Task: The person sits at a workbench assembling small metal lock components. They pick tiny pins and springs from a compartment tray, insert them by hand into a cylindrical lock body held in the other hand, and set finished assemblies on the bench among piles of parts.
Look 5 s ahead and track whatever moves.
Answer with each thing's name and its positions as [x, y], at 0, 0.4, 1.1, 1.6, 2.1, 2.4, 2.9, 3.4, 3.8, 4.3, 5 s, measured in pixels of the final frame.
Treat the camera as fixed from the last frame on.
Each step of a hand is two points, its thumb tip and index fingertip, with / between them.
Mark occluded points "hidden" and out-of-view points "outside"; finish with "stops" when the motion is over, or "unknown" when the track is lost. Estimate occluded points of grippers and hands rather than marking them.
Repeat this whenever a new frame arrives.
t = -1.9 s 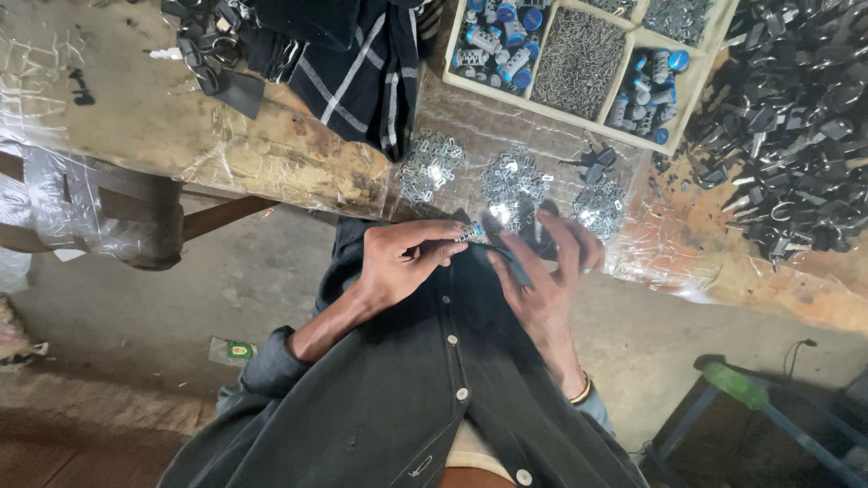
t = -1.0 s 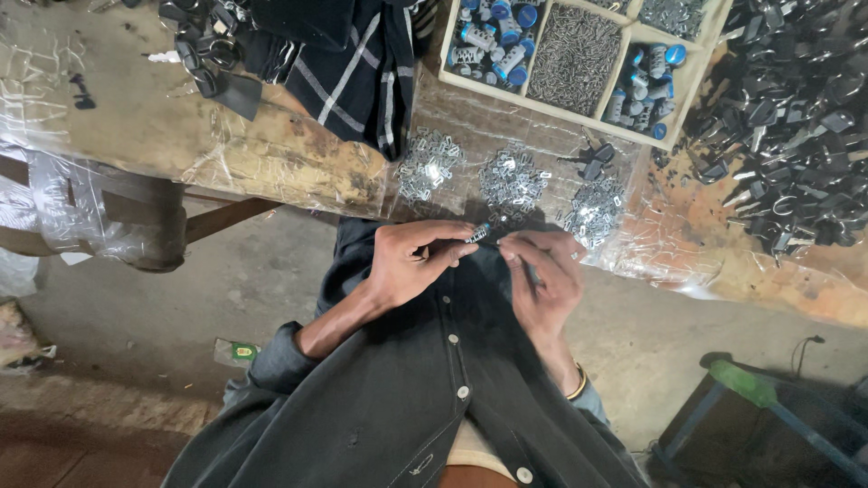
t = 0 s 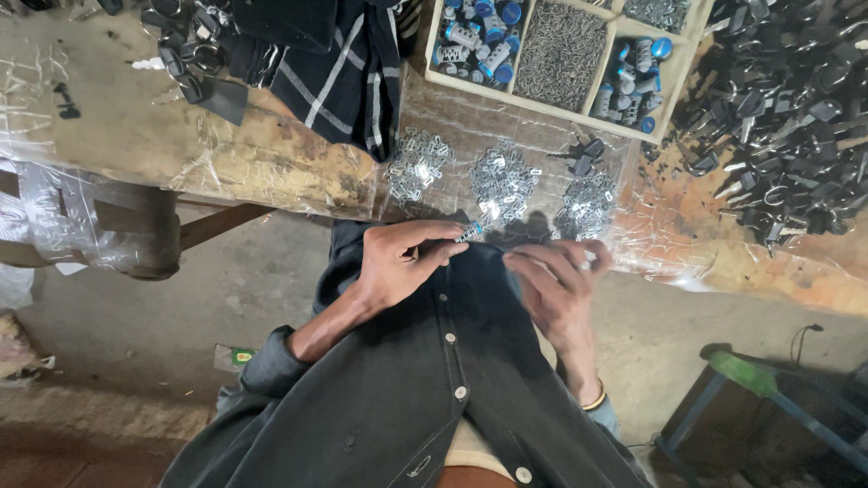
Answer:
silver lock cylinder with blue cap: [472, 233] [469, 232] [463, 233] [463, 230] [468, 232] [477, 256] [468, 238] [482, 245] hidden hidden hidden
black-headed keys on a ring: [585, 155] [585, 155] [585, 155] [585, 155] [585, 155] [585, 155] [655, 206] [509, 241] hidden hidden hidden
left hand: [454, 249]/[456, 231] [457, 248]/[456, 229] [447, 249]/[447, 232] [454, 248]/[451, 227] [447, 253]/[452, 240] [467, 270]/[475, 254] [473, 249]/[469, 223] [477, 254]/[476, 239] [468, 304]/[468, 287] [516, 266]/[518, 244] [606, 98]/[609, 85]
right hand: [511, 263]/[509, 256] [480, 246]/[483, 238] [489, 252]/[494, 248] [487, 245]/[489, 234] [468, 250]/[483, 229] [479, 258]/[487, 246] [628, 210]/[653, 199] [505, 249]/[510, 230] [653, 194]/[652, 184] [714, 129]/[727, 122] [730, 176]/[730, 175]

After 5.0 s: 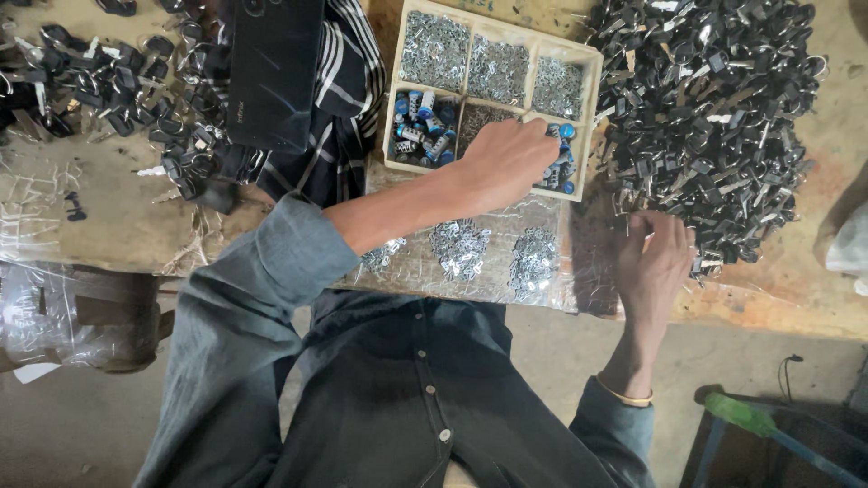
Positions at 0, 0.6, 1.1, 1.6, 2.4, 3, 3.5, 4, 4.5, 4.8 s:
silver lock cylinder with blue cap: hidden [499, 149] [472, 147] [473, 145] [472, 147] [476, 142] [478, 145] [478, 147] [472, 154] [478, 144]
black-headed keys on a ring: hidden [607, 234] [530, 208] hidden hidden hidden hidden hidden hidden hidden
left hand: [530, 169]/[530, 160] [515, 160]/[509, 152] [472, 159]/[477, 133] [466, 157]/[471, 127] [469, 160]/[471, 136] [467, 155]/[472, 131] [470, 158]/[473, 135] [472, 160]/[473, 138] [474, 165]/[475, 145] [470, 159]/[471, 136]
right hand: [640, 222]/[640, 221] [619, 222]/[624, 238] [523, 212]/[532, 200] [500, 159]/[506, 148] [490, 150]/[484, 137] [496, 155]/[497, 139] [497, 150]/[497, 136] [498, 147]/[502, 137] [486, 155]/[478, 143] [493, 154]/[494, 137]

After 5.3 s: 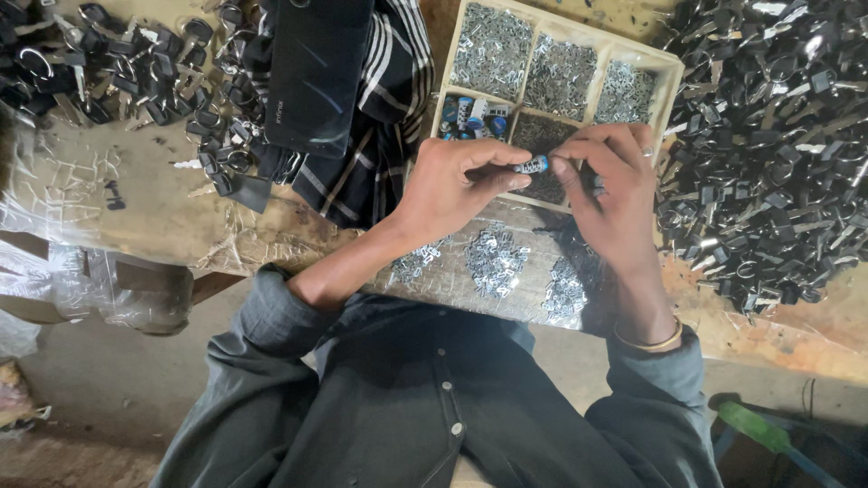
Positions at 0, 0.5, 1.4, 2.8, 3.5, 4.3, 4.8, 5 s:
right hand: [554, 162]/[559, 154] [538, 177]/[540, 166] [546, 174]/[544, 162] [543, 174]/[545, 163] [544, 184]/[542, 168] [551, 179]/[550, 162] [572, 180]/[564, 148] [576, 210]/[575, 187]

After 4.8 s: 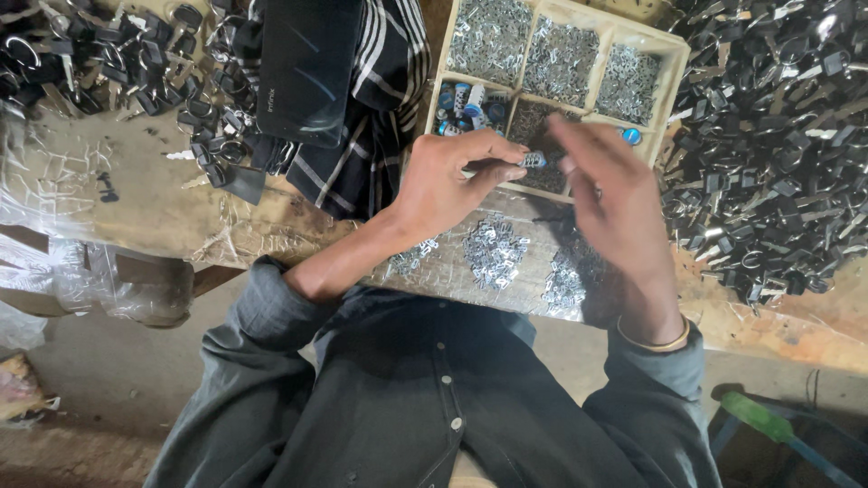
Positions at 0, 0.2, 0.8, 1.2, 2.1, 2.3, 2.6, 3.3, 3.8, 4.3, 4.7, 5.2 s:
silver lock cylinder with blue cap: [532, 160] [532, 160] [501, 212] [462, 305] [461, 294] [463, 292] [464, 292] [455, 296] [457, 293] [431, 286] stops
left hand: [512, 170]/[517, 154] [514, 170]/[517, 153] [485, 222]/[482, 206] [452, 312]/[452, 293] [452, 308]/[450, 291] [449, 309]/[452, 293] [446, 308]/[451, 295] [446, 311]/[444, 293] [447, 308]/[445, 291] [422, 300]/[418, 288] stops
right hand: [573, 168]/[565, 135] [577, 199]/[576, 176] [540, 286]/[558, 284] [505, 327]/[537, 302] [478, 308]/[481, 296] [471, 308]/[486, 295] [471, 308]/[489, 294] [477, 311]/[478, 310] [467, 304]/[486, 299] [446, 309]/[447, 287] [444, 308]/[445, 302] [442, 299]/[457, 279]

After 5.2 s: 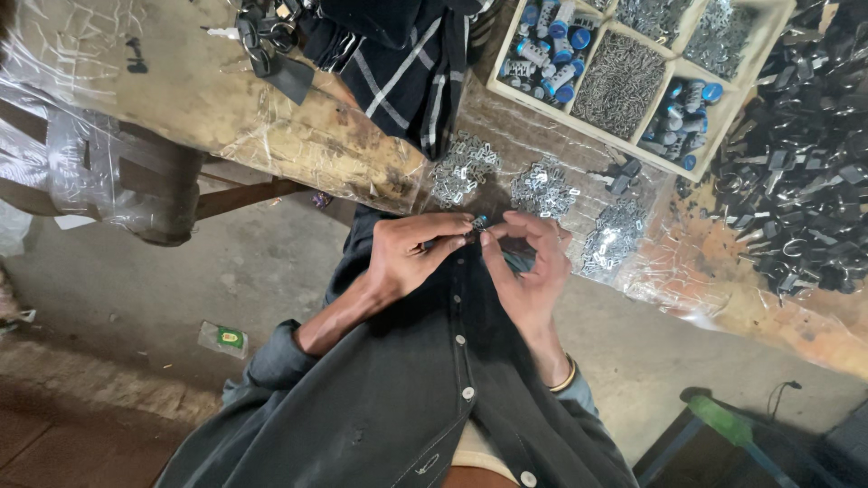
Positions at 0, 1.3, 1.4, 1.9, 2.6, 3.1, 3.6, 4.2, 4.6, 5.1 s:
silver lock cylinder with blue cap: [477, 224] [472, 223] [465, 219] [464, 224] [498, 239] [504, 244] [518, 259] [501, 243] [502, 242] [479, 231]
left hand: [461, 240]/[464, 222] [451, 237]/[457, 224] [449, 236]/[451, 221] [453, 239]/[451, 222] [486, 254]/[486, 235] [488, 260]/[491, 244] [503, 270]/[505, 257] [490, 255]/[487, 238] [487, 255]/[487, 239] [463, 243]/[466, 229]
right hand: [486, 238]/[507, 219] [476, 238]/[487, 228] [472, 235]/[476, 222] [486, 251]/[493, 244] [511, 254]/[515, 244] [511, 255]/[527, 254] [560, 274]/[581, 253] [550, 273]/[558, 266] [513, 260]/[521, 255] [489, 243]/[495, 220]

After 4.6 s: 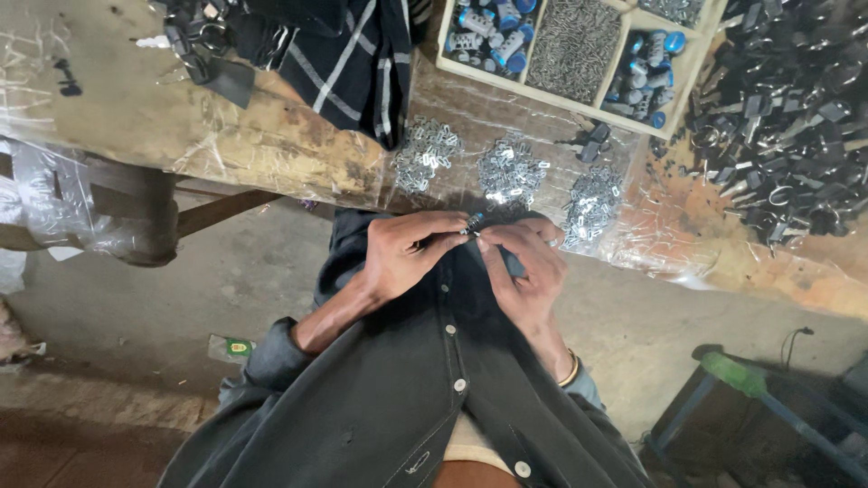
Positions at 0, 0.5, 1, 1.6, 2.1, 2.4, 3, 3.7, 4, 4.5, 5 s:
silver lock cylinder with blue cap: [473, 224] [449, 215] [437, 208] [463, 216] [481, 247] [483, 235] [480, 226] hidden hidden hidden hidden
black-headed keys on a ring: [590, 141] [590, 141] [590, 141] [590, 141] [590, 141] [612, 165] [536, 225] hidden hidden hidden hidden
left hand: [460, 239]/[458, 222] [434, 229]/[434, 215] [428, 225]/[421, 207] [441, 236]/[449, 222] [475, 255]/[486, 237] [480, 244]/[485, 223] [479, 227]/[487, 213] [493, 269]/[498, 237] [503, 237]/[514, 213] [609, 104]/[617, 84] [645, 82]/[653, 67]
right hand: [486, 241]/[493, 235] [459, 227]/[460, 202] [457, 238]/[459, 226] [463, 236]/[481, 218] [519, 210]/[526, 195] [593, 172]/[619, 159] [520, 235]/[530, 212] [736, 152]/[779, 118] [709, 201]/[743, 185] [717, 193]/[725, 179] [718, 183]/[725, 201]

